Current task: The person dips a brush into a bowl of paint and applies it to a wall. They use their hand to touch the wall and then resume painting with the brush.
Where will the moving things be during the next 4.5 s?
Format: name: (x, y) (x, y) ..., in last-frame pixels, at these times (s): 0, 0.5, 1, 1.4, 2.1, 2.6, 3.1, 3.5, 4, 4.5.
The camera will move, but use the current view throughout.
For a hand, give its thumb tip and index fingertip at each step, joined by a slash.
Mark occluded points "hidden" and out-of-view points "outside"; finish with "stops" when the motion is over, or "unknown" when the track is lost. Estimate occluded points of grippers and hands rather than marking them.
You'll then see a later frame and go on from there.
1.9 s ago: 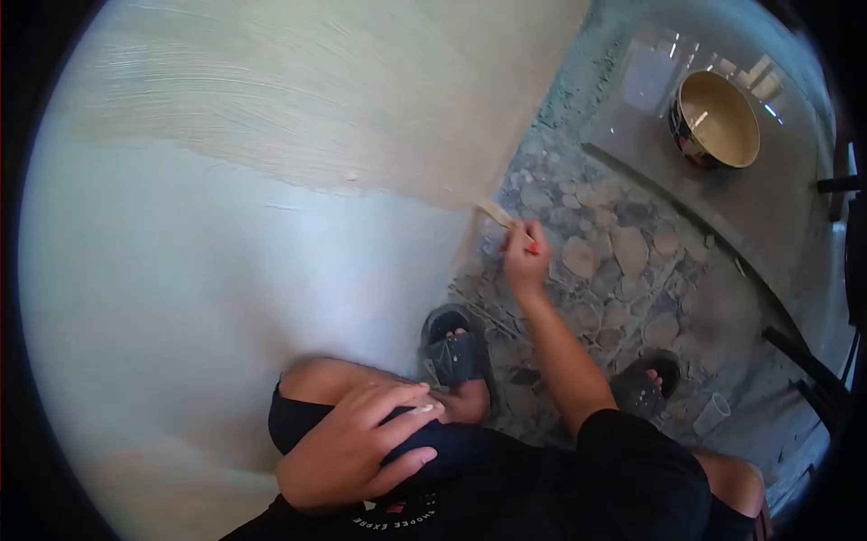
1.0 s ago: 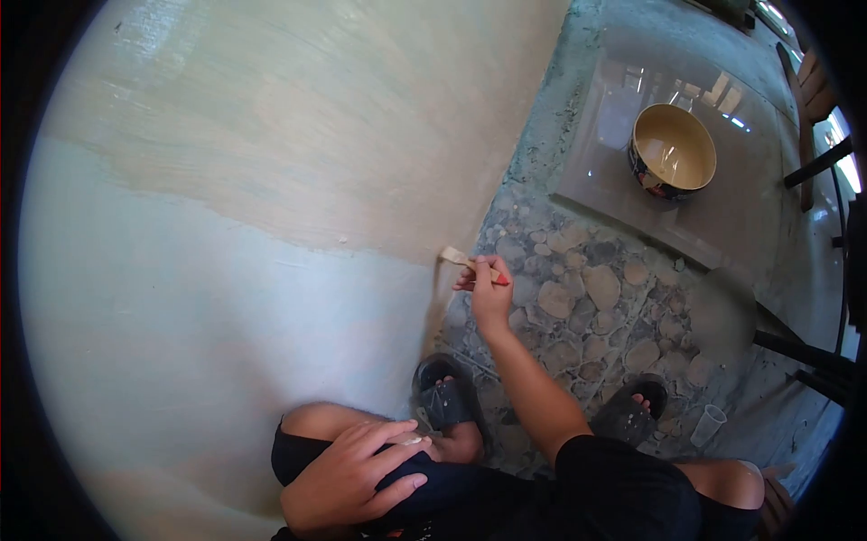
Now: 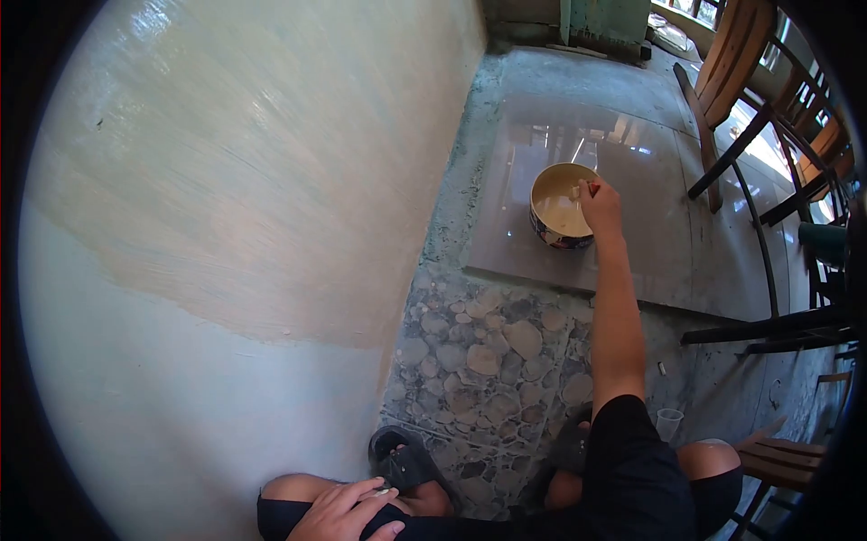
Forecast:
wooden paintbrush with red tip: (580, 191) (545, 207) (585, 188) (561, 189) (594, 206) (594, 235) (584, 228) (584, 228) (577, 227) (587, 238)
left hand: (395, 529)/(388, 495) (405, 527)/(396, 492) (402, 528)/(393, 491) (404, 532)/(393, 494) (408, 531)/(397, 496) (408, 534)/(396, 500) outside/(413, 518) outside/(410, 507) outside/(375, 495) outside/(420, 508)
right hand: (582, 182)/(589, 187) (549, 201)/(552, 201) (585, 182)/(589, 186) (564, 179)/(570, 188) (606, 207)/(600, 212) (607, 241)/(603, 239) (598, 245)/(592, 238) (601, 246)/(594, 238) (590, 239)/(585, 235) (595, 248)/(590, 240)

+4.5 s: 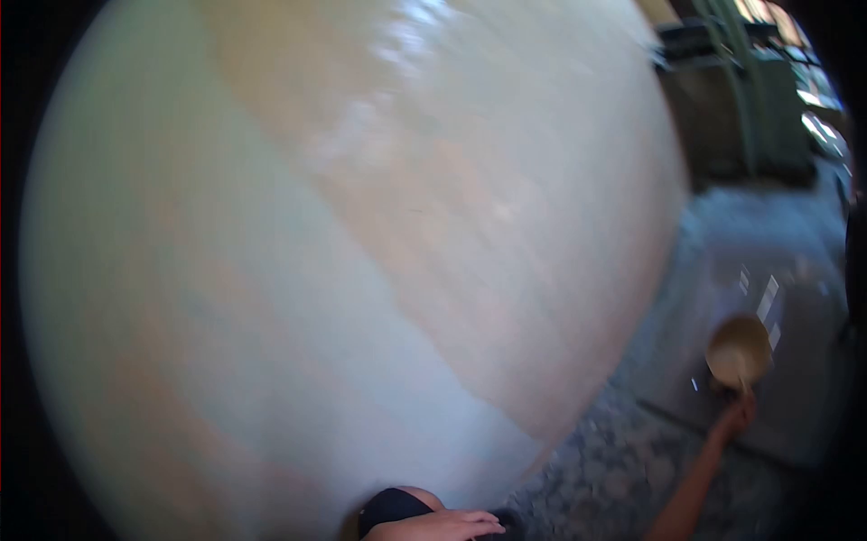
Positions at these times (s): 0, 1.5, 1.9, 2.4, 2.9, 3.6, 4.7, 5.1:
wooden paintbrush with red tip: (744, 383) (744, 374) (751, 380) outside hidden outside (168, 15) outside
left hand: outside/(502, 536) (508, 527)/(515, 514) (535, 526)/(522, 525) (300, 521)/(332, 516) unknown
right hand: (747, 394)/(746, 386) (754, 394)/(749, 388) (769, 378)/(766, 372) outside unknown

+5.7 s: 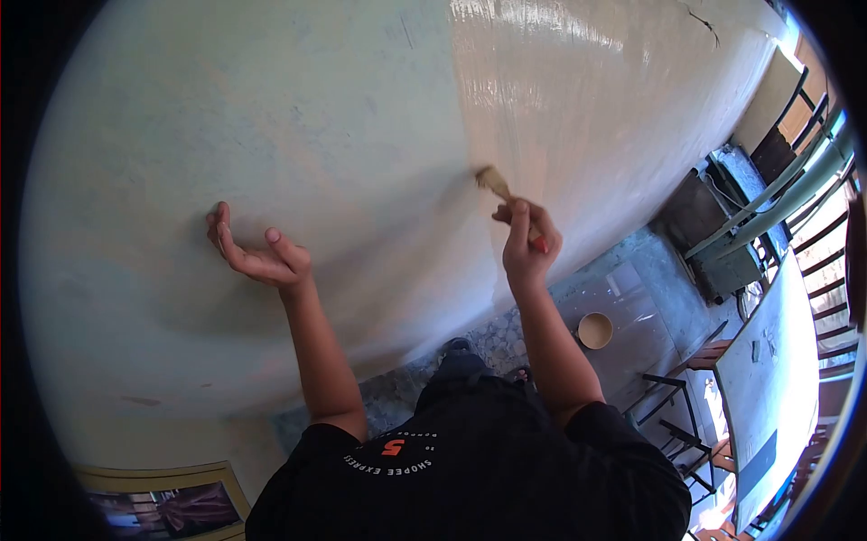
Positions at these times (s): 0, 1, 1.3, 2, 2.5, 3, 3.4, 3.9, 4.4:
wooden paintbrush with red tip: (509, 200) (525, 153) (493, 230) (514, 177) (502, 246) (533, 30) (524, 54) (525, 51) (534, 70)
right hand: (518, 204)/(510, 203) (551, 172)/(533, 168) (505, 236)/(499, 239) (542, 202)/(527, 192) (514, 251)/(507, 254) (575, 49)/(553, 45) (557, 66)/(540, 65) (552, 67)/(537, 65) (569, 87)/(549, 82)

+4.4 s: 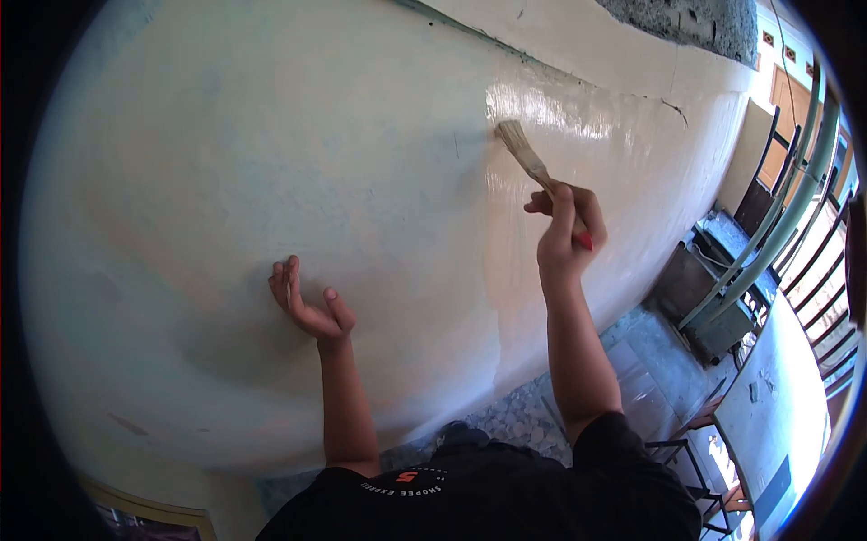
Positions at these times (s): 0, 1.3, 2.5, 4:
wooden paintbrush with red tip: (540, 176) (546, 152) (509, 343) (508, 309)
left hand: (326, 288)/(293, 272) (326, 287)/(292, 276) (302, 302)/(274, 281) (292, 291)/(274, 264)
right hand: (564, 187)/(551, 184) (569, 163)/(555, 156) (519, 344)/(513, 347) (530, 324)/(517, 315)

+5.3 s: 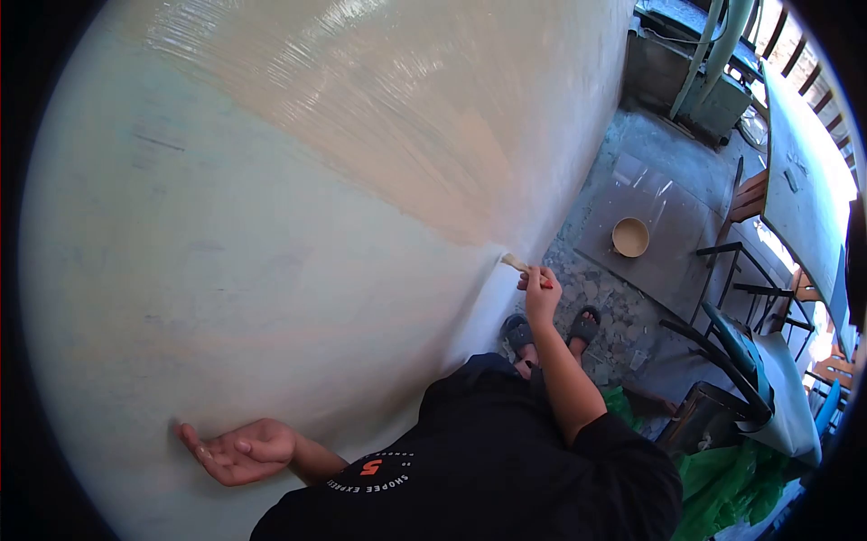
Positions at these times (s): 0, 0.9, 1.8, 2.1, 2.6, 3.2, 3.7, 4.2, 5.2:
wooden paintbrush with red tip: (524, 269) (527, 272) (529, 269) (500, 256) (537, 266) (514, 256) (524, 257) (440, 176) (395, 132)
left hand: (231, 443)/(189, 449) (230, 443)/(195, 451) (225, 435)/(192, 442) (224, 435)/(192, 445) (225, 432)/(192, 439) (223, 430)/(191, 434) (225, 433)/(190, 438) (243, 460)/(208, 473) (255, 472)/(217, 484)
right hand: (533, 266)/(526, 268) (537, 270)/(531, 274) (538, 268)/(533, 270) (520, 255)/(508, 255) (544, 263)/(539, 264) (533, 257)/(522, 255) (537, 256)/(529, 256) (513, 179)/(475, 172) (481, 126)/(441, 119)

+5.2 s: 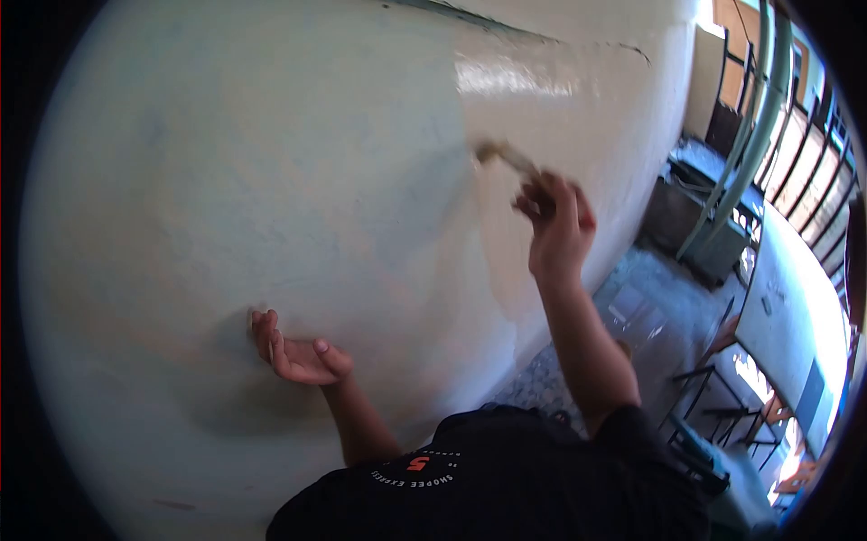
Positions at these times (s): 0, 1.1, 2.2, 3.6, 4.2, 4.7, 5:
wooden paintbrush with red tip: (530, 172) (546, 152) (523, 332) (516, 323) (532, 351) (518, 322) (521, 349)
left hand: (316, 339)/(274, 329) (318, 336)/(271, 328) (366, 315)/(356, 301) (395, 311)/(374, 291) (404, 303)/(390, 282) stops
right hand: (562, 179)/(546, 175) (575, 160)/(556, 154) (529, 335)/(524, 335) (518, 327)/(513, 323) (534, 349)/(529, 351) (530, 329)/(522, 326) (526, 349)/(521, 351)

